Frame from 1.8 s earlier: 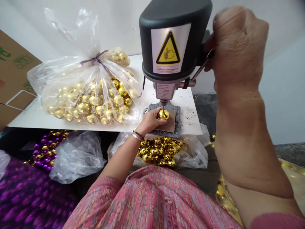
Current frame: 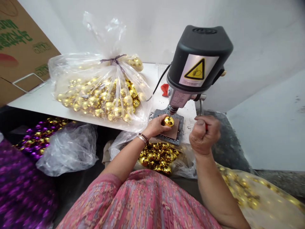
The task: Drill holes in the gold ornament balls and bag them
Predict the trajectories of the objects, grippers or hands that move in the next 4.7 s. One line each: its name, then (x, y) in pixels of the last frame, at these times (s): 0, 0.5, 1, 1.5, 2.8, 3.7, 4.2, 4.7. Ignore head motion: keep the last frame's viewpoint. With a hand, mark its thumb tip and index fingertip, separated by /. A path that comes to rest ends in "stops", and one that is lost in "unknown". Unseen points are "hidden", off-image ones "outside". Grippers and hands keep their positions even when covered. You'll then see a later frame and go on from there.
gold ornament ball: (169, 122) (158, 135) hidden hidden hidden hidden hidden hidden
gold ornament ball: hidden hidden hidden hidden (162, 119) (167, 121) stops
drill press lever with red grip: (203, 116) (214, 94) (212, 95) (211, 96) hidden hidden (213, 110) (206, 113)
left hand: (170, 128)/(170, 117) (160, 144)/(162, 132) (135, 110)/(140, 108) (132, 110)/(131, 108) (165, 119)/(162, 113) (170, 128)/(169, 115) stops
right hand: (202, 120)/(196, 119) (231, 78)/(221, 88) (228, 80)/(218, 91) (229, 83)/(218, 95) unknown

